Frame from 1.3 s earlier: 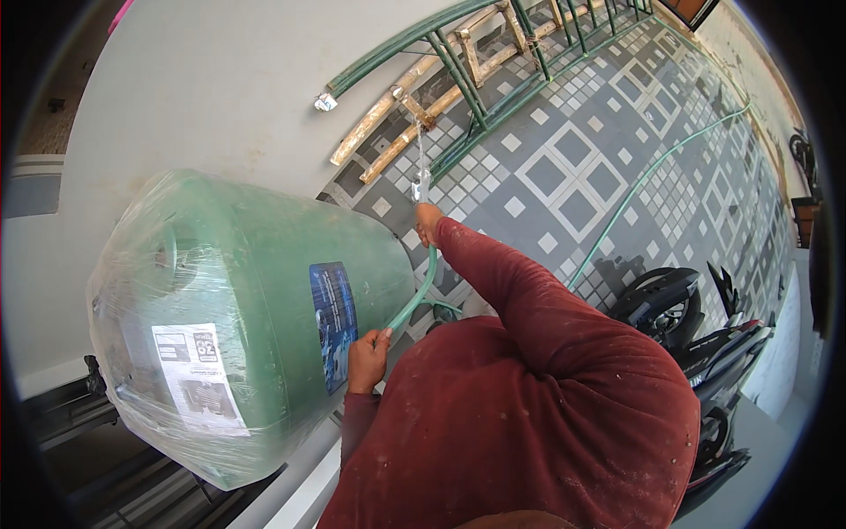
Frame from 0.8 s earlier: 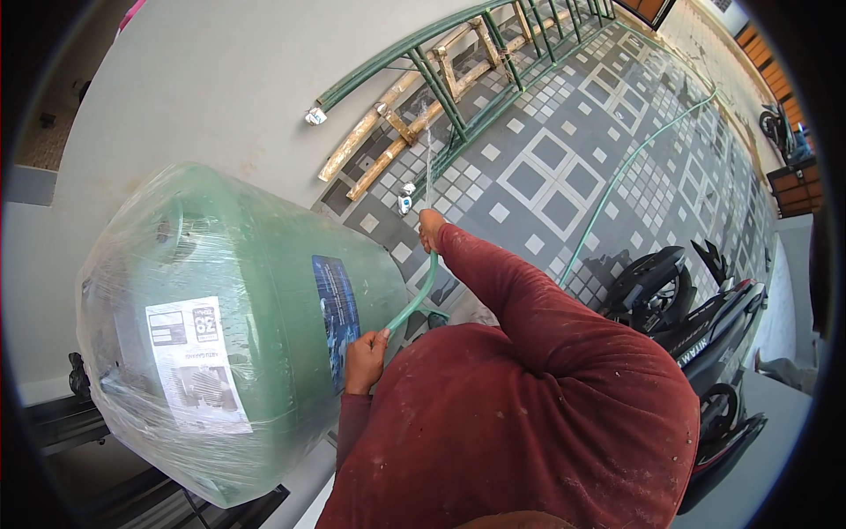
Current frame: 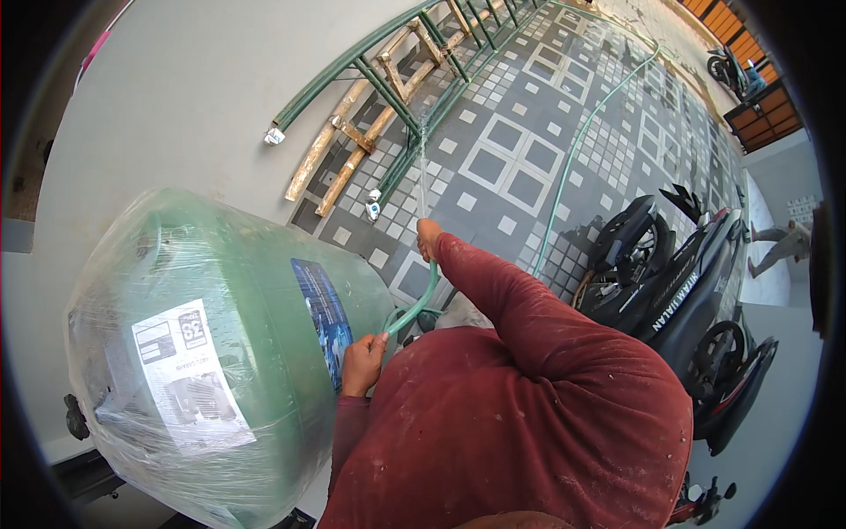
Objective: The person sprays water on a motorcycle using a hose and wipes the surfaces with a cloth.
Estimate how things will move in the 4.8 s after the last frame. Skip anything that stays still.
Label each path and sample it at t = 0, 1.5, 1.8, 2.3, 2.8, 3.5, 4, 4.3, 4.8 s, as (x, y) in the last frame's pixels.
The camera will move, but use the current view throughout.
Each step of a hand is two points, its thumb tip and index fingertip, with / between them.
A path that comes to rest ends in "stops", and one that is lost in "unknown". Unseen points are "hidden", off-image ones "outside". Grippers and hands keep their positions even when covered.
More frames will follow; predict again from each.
green garden hose: (426, 298) (424, 296) (429, 303) (422, 292) (478, 261) (527, 218) (493, 183) (458, 168) (447, 163)
left hand: (384, 335)/(379, 351) (384, 333)/(380, 348) (391, 338)/(386, 353) (385, 331)/(381, 347) (452, 256)/(434, 270) (524, 176)/(502, 177) (457, 146)/(437, 152) (418, 131)/(402, 138) (403, 129)/(388, 138)
right hand: (419, 225)/(421, 237) (406, 221)/(410, 231) (390, 242)/(400, 251) (415, 218)/(412, 227) (502, 235)/(500, 239) (544, 204)/(544, 207) (533, 162)/(531, 165) (500, 138)/(499, 141) (487, 136)/(485, 139)

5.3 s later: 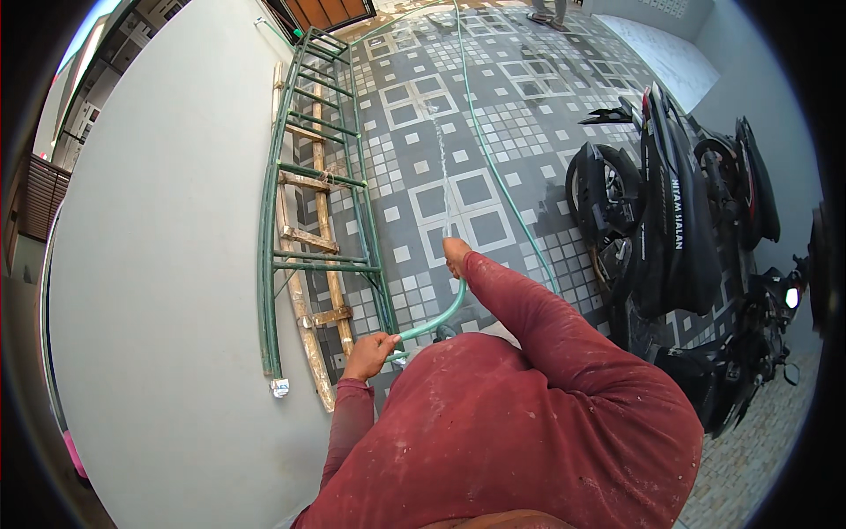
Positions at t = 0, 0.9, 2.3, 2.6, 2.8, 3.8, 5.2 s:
green garden hose: (446, 315) (450, 311) (464, 278) (470, 252) (473, 220) (484, 105) (555, 54)
left hand: (396, 338)/(389, 348) (395, 332)/(387, 345) (417, 282)/(404, 295) (431, 242)/(415, 257) (440, 207)/(421, 221) (452, 87)/(438, 93) (546, 29)/(533, 25)
right hand: (447, 246)/(448, 254) (466, 251)/(468, 258) (485, 224)/(484, 230) (481, 199)/(476, 207) (480, 177)/(476, 186) (520, 107)/(517, 106) (584, 80)/(579, 76)

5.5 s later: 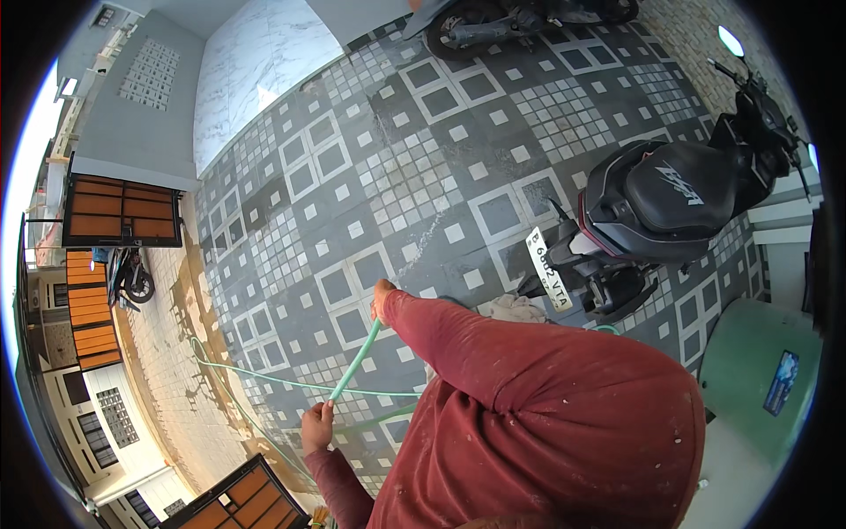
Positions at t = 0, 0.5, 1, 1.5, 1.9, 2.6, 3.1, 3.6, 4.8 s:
green garden hose: (357, 360) (361, 267) (414, 180) (445, 67) (487, 18) (610, 20) (647, 10) (668, 3) (702, 26)
left hand: (328, 400)/(329, 416) (320, 301)/(310, 318) (373, 168)/(352, 184) (383, 117)/(370, 125) (305, 74)/(299, 80) outside outside outside (693, 27)/(692, 29)
right hand: (379, 287)/(376, 295) (403, 210)/(400, 213) (435, 140)/(437, 142) (519, 31)/(519, 33) (607, 6)/(608, 7) (686, 52)/(686, 59) (684, 22)/(685, 28) (694, 11)/(694, 15) (692, 4)/(694, 6)

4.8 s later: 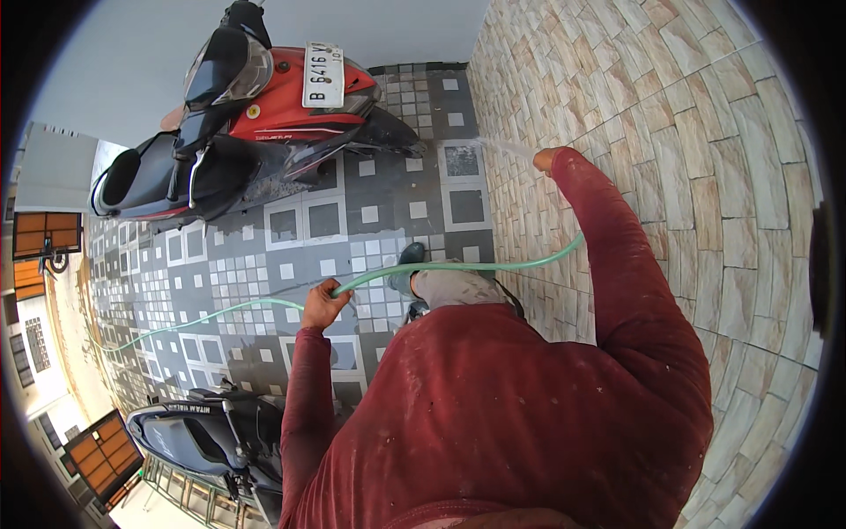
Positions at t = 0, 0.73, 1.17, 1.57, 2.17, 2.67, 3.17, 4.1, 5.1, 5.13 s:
green garden hose: (443, 266) (492, 269) (449, 296) (455, 302) (442, 305) (447, 281) (458, 276) (427, 180) (425, 120) (425, 121)
left hand: (350, 292)/(340, 298) (474, 297)/(461, 296) (384, 360)/(374, 360) (371, 371)/(366, 376) (341, 377)/(336, 381) (341, 367)/(335, 373) (355, 345)/(347, 352) (321, 252)/(316, 262) (339, 196)/(332, 205) (339, 195)/(331, 204)
right hand: (538, 168)/(544, 172) (525, 140)/(526, 141) (524, 151)/(527, 153) (513, 201)/(516, 201) (502, 179)/(506, 182) (514, 147)/(515, 154) (504, 143)/(506, 146) (471, 79)/(476, 82) (424, 58)/(429, 61) (422, 60)/(428, 63)

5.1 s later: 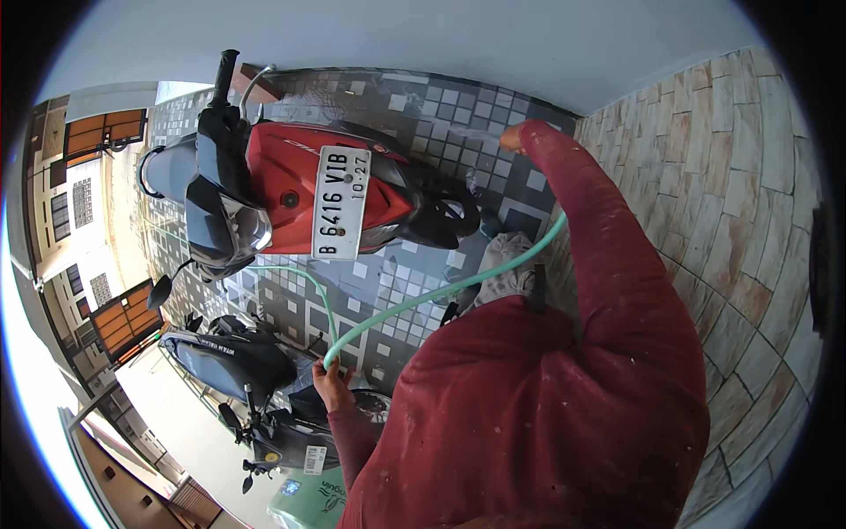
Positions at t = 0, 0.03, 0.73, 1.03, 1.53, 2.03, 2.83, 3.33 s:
green garden hose: (443, 291) (442, 291) (441, 287) (437, 287) (430, 277) stops
right hand: (506, 145)/(513, 150) (503, 148)/(510, 152) (521, 164)/(522, 165) (498, 146)/(505, 147) (475, 123)/(481, 123) (461, 122)/(467, 119) (456, 109)/(464, 111) (467, 120)/(474, 120)

